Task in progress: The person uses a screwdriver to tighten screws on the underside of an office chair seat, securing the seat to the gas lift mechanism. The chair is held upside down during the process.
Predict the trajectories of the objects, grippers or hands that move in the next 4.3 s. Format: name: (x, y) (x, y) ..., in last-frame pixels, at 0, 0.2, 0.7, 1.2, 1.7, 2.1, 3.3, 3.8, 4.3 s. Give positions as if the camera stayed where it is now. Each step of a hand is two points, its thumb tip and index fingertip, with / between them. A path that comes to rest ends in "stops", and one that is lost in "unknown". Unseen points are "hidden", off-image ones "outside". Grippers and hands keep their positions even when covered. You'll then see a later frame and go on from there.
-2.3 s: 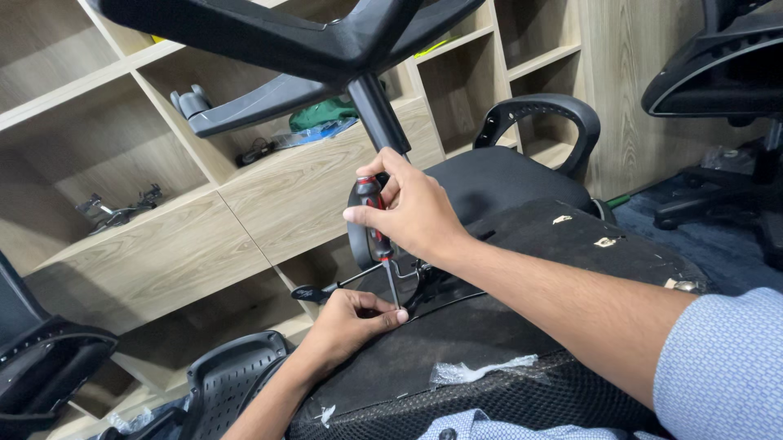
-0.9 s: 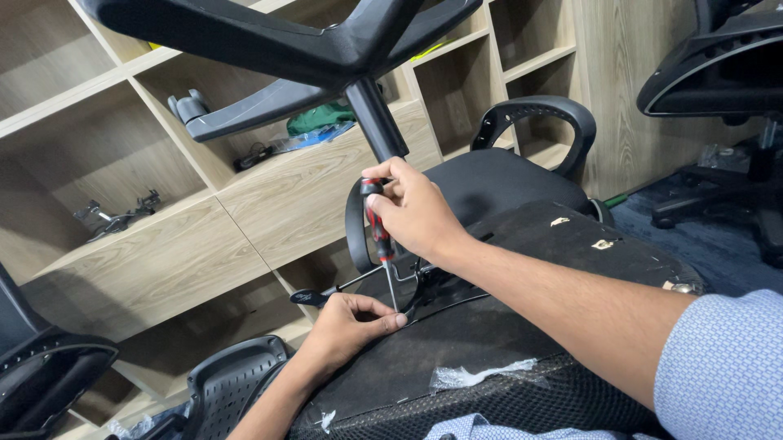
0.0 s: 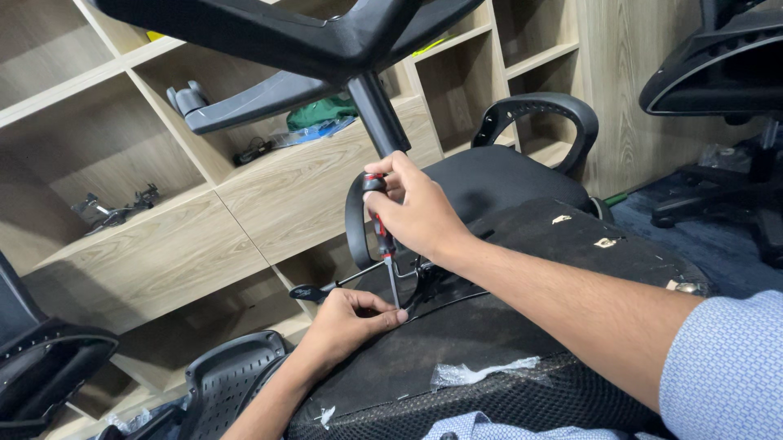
right hand: (366, 197)/(368, 172) (363, 204)/(365, 173) (366, 206)/(362, 177) (361, 202)/(358, 174) (354, 206)/(351, 175) (355, 201)/(356, 172) (354, 209)/(360, 178) (347, 219)/(351, 188) (367, 206)/(363, 180)

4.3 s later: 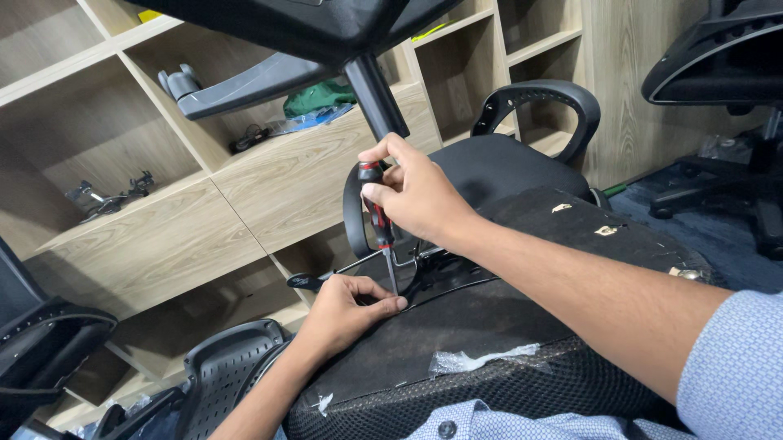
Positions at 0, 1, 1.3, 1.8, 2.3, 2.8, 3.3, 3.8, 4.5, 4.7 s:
red and black screwdriver: (383, 231) (454, 236) (460, 248) (458, 247) (497, 196) (491, 178) (570, 216) (731, 223) (664, 147) (681, 137)
black office chair seat with gas lift and wheeled base: (470, 285) (470, 285) (449, 282) (457, 286) (483, 276) (495, 283) (483, 287) (481, 283) (479, 257) (487, 255)
left hand: (401, 306)/(394, 309) (349, 286)/(346, 305) (330, 303)/(348, 320) (340, 302)/(362, 310) (338, 296)/(364, 311) (320, 357)/(341, 354) (291, 284)/(318, 257) (322, 275)/(335, 268) (307, 280)/(322, 277) (318, 296)/(333, 295)
right hand: (368, 193)/(365, 165) (435, 155)/(436, 143) (431, 207)/(432, 214) (417, 201)/(424, 206) (454, 140)/(463, 147) (430, 124)/(436, 135) (504, 211)/(522, 223) (644, 228)/(662, 227) (638, 141)/(613, 149) (583, 143)/(580, 152)

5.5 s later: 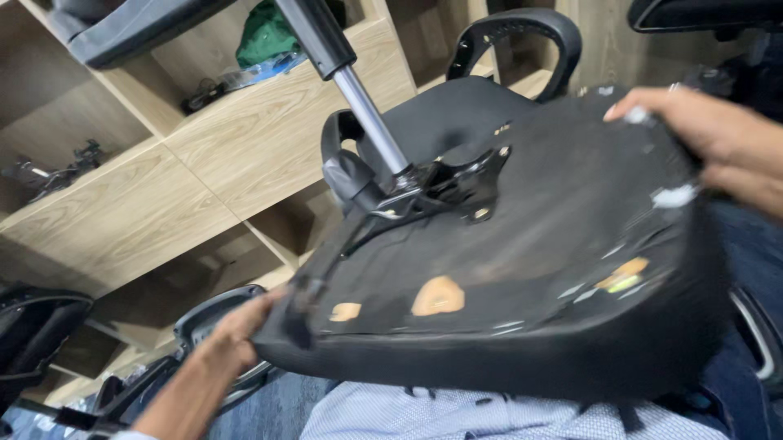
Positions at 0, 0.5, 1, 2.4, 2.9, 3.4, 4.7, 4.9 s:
red and black screwdriver: hidden hidden (682, 100) (498, 107) (503, 114) (496, 127) stops
black office chair seat with gas lift and wheeled base: (447, 202) (442, 198) (450, 213) (451, 230) stops
left hand: (289, 290)/(309, 292) (300, 291)/(316, 303) (319, 317)/(323, 336) (536, 180)/(527, 168) (534, 186)/(523, 175) stops
right hand: (616, 119)/(608, 145) (604, 140)/(612, 164) (651, 136)/(708, 132) (462, 22)/(448, 29) (454, 43)/(464, 33) (453, 50)/(451, 48) (444, 49)/(446, 47) (436, 54)/(452, 42)

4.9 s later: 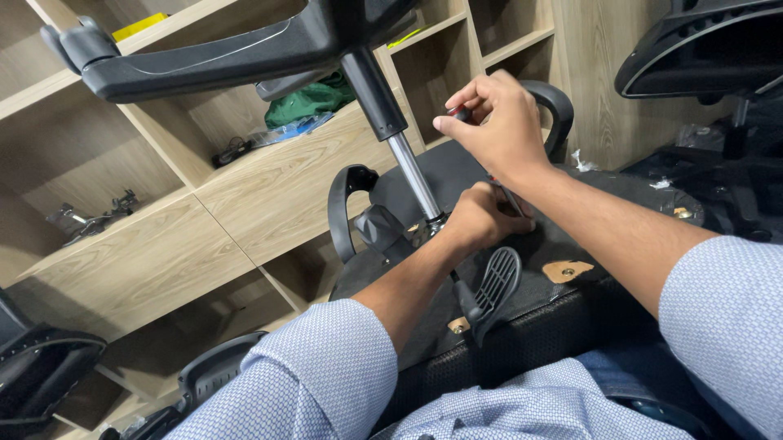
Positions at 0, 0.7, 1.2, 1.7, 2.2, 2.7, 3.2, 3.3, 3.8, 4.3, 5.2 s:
red and black screwdriver: (497, 182) (492, 174) (494, 174) (494, 173) (493, 172) (499, 161) (492, 153) (491, 157) (498, 160) (494, 159) (492, 156)
left hand: (528, 229)/(520, 218) (528, 227)/(522, 219) (529, 228)/(522, 221) (528, 228)/(521, 221) (526, 229)/(517, 221) (462, 107)/(477, 76) (466, 95)/(467, 89) (470, 101)/(461, 100) (481, 95)/(484, 81) (478, 92)/(481, 75) (472, 107)/(463, 81)
right hand: (441, 120)/(455, 110) (448, 112)/(458, 106) (451, 119)/(463, 101) (446, 121)/(466, 105) (452, 124)/(462, 107) (479, 103)/(480, 79) (477, 160)/(496, 159) (486, 181)/(501, 171) (505, 187)/(506, 185) (502, 190)/(508, 195) (503, 193)/(501, 194)

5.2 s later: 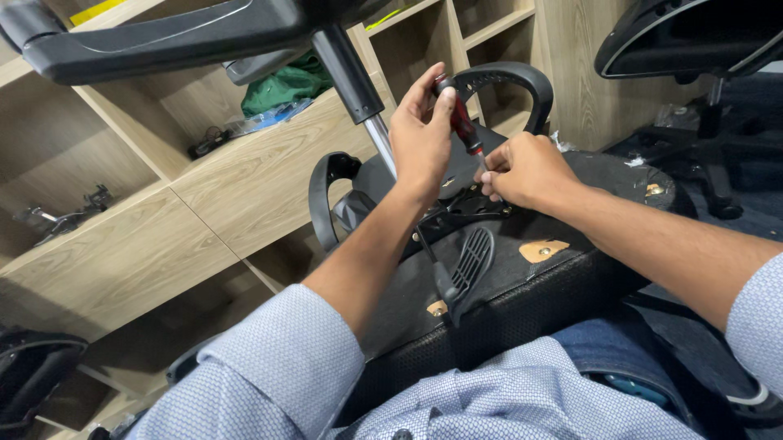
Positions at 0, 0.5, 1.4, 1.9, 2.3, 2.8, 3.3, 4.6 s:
left hand: (450, 90)/(440, 63) (467, 104)/(447, 60) (465, 85)/(453, 63) (468, 86)/(459, 61) (472, 87)/(462, 55) (466, 88)/(464, 50) (468, 89)/(457, 55) (474, 88)/(454, 50)
right hand: (484, 177)/(482, 179) (492, 178)/(489, 183) (486, 182)/(486, 178) (480, 186)/(495, 183) (484, 185)/(486, 182) (485, 179)/(492, 185) (480, 184)/(500, 184) (480, 182)/(498, 179)

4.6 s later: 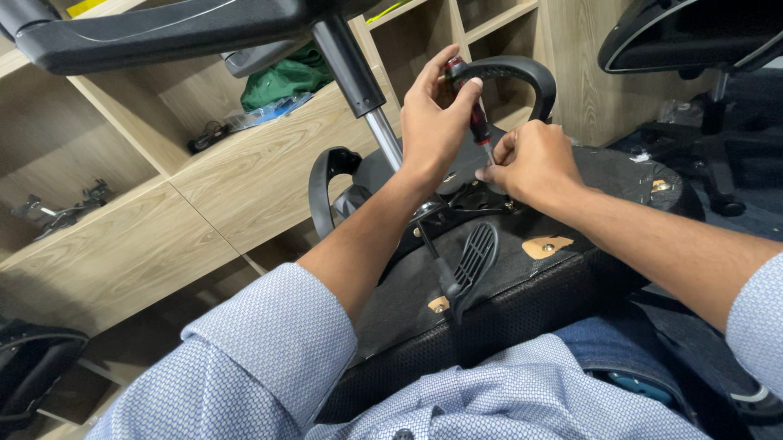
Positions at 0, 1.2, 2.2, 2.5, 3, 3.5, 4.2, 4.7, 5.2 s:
left hand: (477, 80)/(457, 42) (470, 101)/(435, 69) (465, 75)/(447, 40) (473, 84)/(442, 60) (471, 72)/(449, 47) (476, 83)/(435, 71) (469, 87)/(444, 61) (466, 88)/(444, 66) (461, 85)/(449, 56)
right hand: (483, 177)/(501, 174) (488, 185)/(501, 176) (493, 180)/(493, 175) (487, 182)/(493, 158) (492, 176)/(485, 164) (478, 179)/(488, 168) (483, 182)/(499, 179) (482, 176)/(491, 173) (483, 165)/(487, 166)

